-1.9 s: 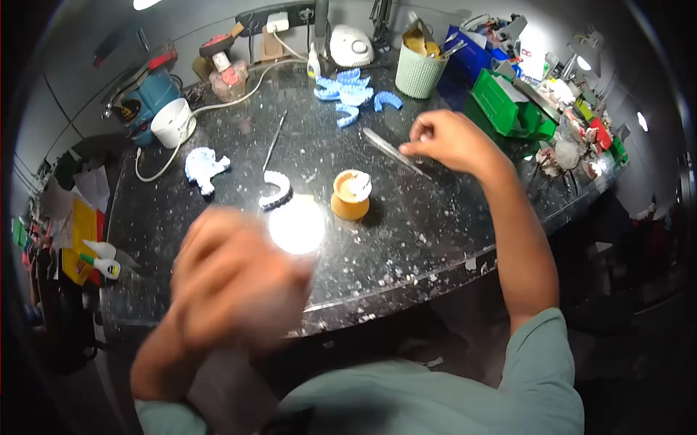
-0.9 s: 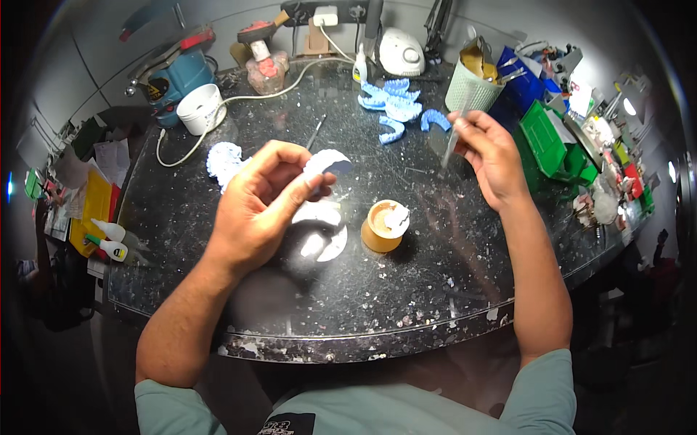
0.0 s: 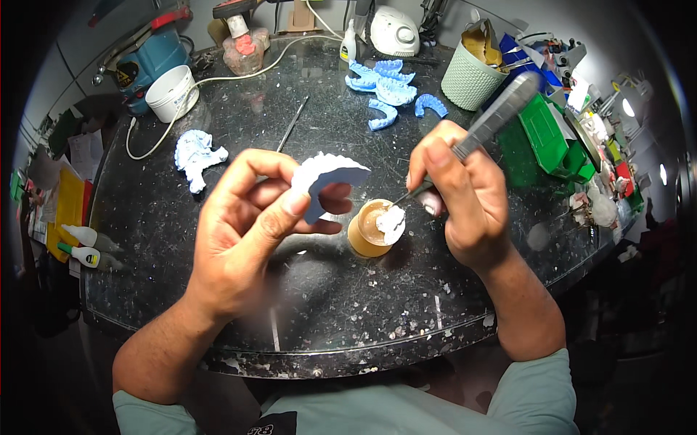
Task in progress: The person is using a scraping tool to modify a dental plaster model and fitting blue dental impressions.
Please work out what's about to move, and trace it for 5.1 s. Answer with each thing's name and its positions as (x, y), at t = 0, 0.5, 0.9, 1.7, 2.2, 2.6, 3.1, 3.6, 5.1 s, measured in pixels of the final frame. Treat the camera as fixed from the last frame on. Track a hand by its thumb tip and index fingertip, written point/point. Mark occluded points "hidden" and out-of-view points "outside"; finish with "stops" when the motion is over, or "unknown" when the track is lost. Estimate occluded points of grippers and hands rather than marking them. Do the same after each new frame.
metal scalpel: (470, 141) (428, 142) (428, 147) (427, 146) (423, 147) (429, 155) (424, 279) (426, 270) (433, 266)
pale horseshoe plaster dental model: (325, 177) (344, 202) (345, 205) (347, 206) (349, 206) (344, 198) (342, 187) (349, 197) (347, 199)
left hand: (297, 195)/(303, 174) (311, 215)/(320, 189) (317, 221)/(320, 191) unknown
right hand: (429, 149)/(414, 180) (392, 165)/(387, 178) (387, 174)/(385, 183) (391, 168)/(384, 178) (389, 167)/(382, 184) (452, 190)/(445, 157) (369, 273)/(392, 252) (379, 253)/(396, 239) (385, 246)/(396, 229)

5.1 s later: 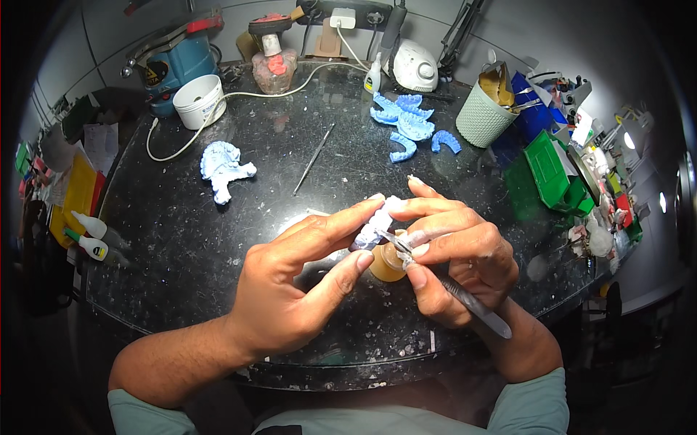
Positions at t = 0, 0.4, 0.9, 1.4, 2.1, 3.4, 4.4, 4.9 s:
metal scalpel: (449, 285) (452, 286) (446, 283) (456, 280) (456, 272) (451, 282) stops

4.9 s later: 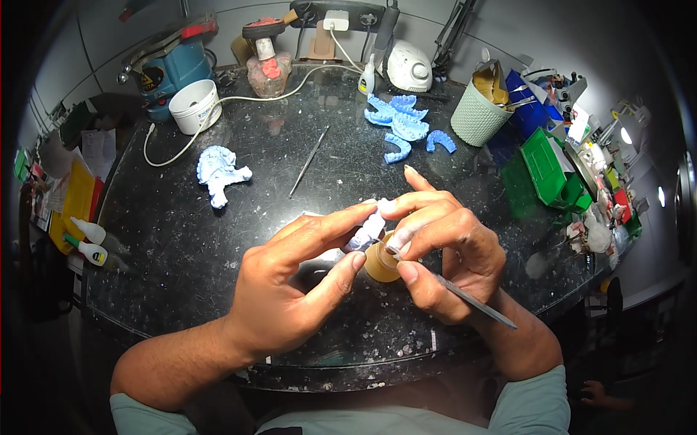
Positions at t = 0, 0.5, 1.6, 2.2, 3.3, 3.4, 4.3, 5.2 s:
metal scalpel: (449, 285) (449, 284) (471, 193) (456, 199) (469, 224) (463, 246) (442, 274) (448, 275)
pale horseshoe plaster dental model: (368, 228) (369, 228) (350, 217) (358, 238) (362, 215) (367, 214) stops
left hand: (351, 265)/(362, 205) (350, 265)/(361, 207) (331, 261)/(363, 240) (326, 274)/(381, 256) (341, 252)/(327, 179) (344, 254)/(332, 178) (349, 254)/(357, 199) (348, 256)/(360, 205)
right hand: (404, 264)/(408, 255) (405, 265)/(410, 256) (427, 179)/(420, 220) (411, 193)/(410, 224) (449, 222)/(446, 191) (417, 254)/(434, 210) (401, 256)/(414, 238) (400, 257)/(415, 241)

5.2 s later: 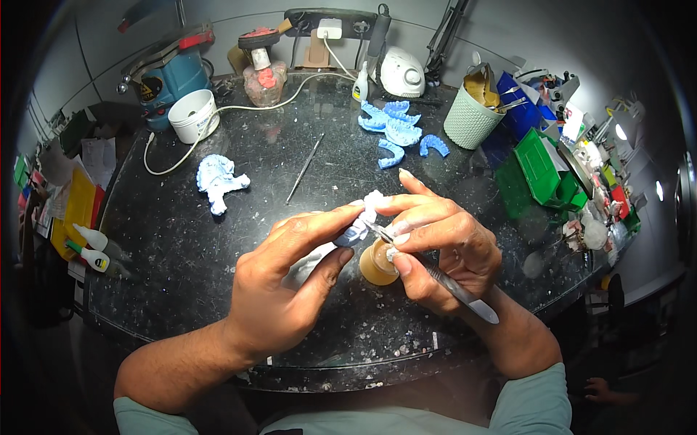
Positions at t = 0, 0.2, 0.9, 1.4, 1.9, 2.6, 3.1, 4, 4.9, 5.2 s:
metal scalpel: (439, 275) (440, 278) (442, 276) (444, 276) (441, 279) (419, 222) (409, 201) stops
pale horseshoe plaster dental model: (362, 220) (362, 219) (360, 219) (363, 219) (360, 221) (297, 231) (255, 192) hidden hidden hidden
blue wide-arch dental cast: (374, 119) (374, 119) (374, 119) (374, 119) (374, 119) (374, 119) (374, 119) (374, 119) (371, 109) (510, 151)
left hand: (342, 259)/(352, 209) (339, 258)/(350, 209) (334, 258)/(348, 211) (341, 260)/(355, 210) (340, 261)/(353, 211) (285, 223)/(300, 198) (252, 207)/(258, 180) (310, 212)/(316, 206) (297, 200)/(316, 186) (307, 211)/(328, 196)
right hand: (393, 258)/(405, 243) (399, 258)/(406, 247) (408, 254)/(409, 246) (408, 254)/(410, 247) (403, 256)/(406, 247) (444, 155)/(436, 164) (413, 160)/(414, 142) (469, 176)/(479, 175) (370, 122)/(378, 113) (499, 149)/(510, 148)

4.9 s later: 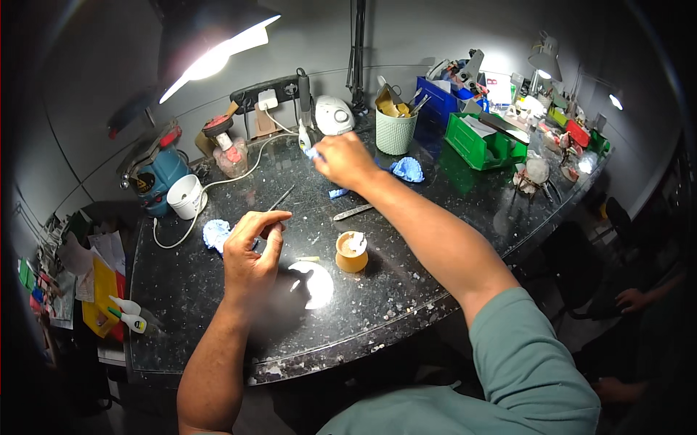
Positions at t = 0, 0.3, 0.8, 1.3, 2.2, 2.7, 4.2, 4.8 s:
blue wide-arch dental cast: (315, 153) (435, 140) (452, 168) stops
blue dental cast with thick base: (338, 148) (338, 148) (338, 148) (338, 148) (336, 146) (312, 164) (316, 187) (318, 188)
blue horseshoe dental arch: (374, 164) (374, 164) (379, 167) (352, 166) (381, 201) stops
thin blue horseshoe dental arch: (339, 192) (339, 192) (339, 192) (339, 192) (339, 192) (345, 187) (346, 166) (346, 170)
left hand: (277, 230)/(287, 216) (285, 234)/(296, 220) (288, 233)/(295, 226) (303, 244)/(302, 228) (339, 153)/(314, 144) (313, 182)/(295, 163) (301, 197)/(317, 184) (302, 196)/(317, 185)
right hand: (318, 163)/(322, 155) (425, 143)/(435, 139) (382, 174)/(387, 167) (358, 162)/(360, 159) (396, 143)/(398, 142) (341, 207)/(342, 193) (358, 175)/(341, 154) (355, 168)/(343, 161)

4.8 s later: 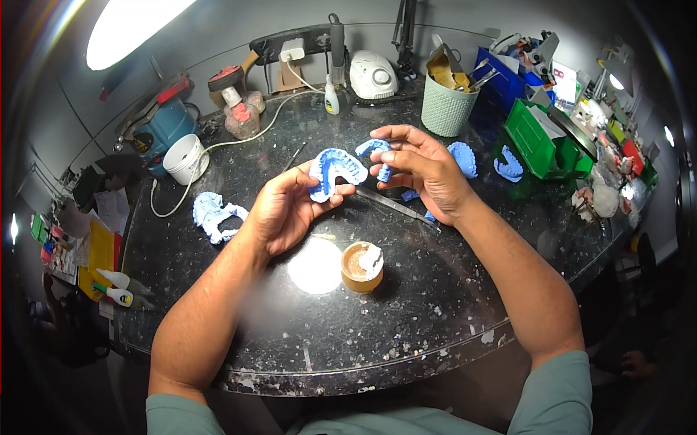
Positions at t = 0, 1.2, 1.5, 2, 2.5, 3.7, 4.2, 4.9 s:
thin blue horseshoe dental arch: (378, 150) (382, 153) (378, 157) (379, 159) (379, 155) (382, 148) (383, 147) (398, 147)
left hand: (315, 177)/(339, 162) (317, 176)/(345, 162) (326, 182)/(341, 156) (331, 183)/(343, 155) (315, 170)/(342, 156) (319, 163)/(341, 160) (321, 162)/(335, 144) (319, 161)/(333, 143)
right hand: (391, 150)/(376, 136) (380, 164)/(371, 146) (380, 167)/(370, 148) (380, 168)/(371, 150) (382, 163)/(373, 146) (392, 151)/(377, 137) (402, 140)/(378, 137) (403, 142)/(394, 136)

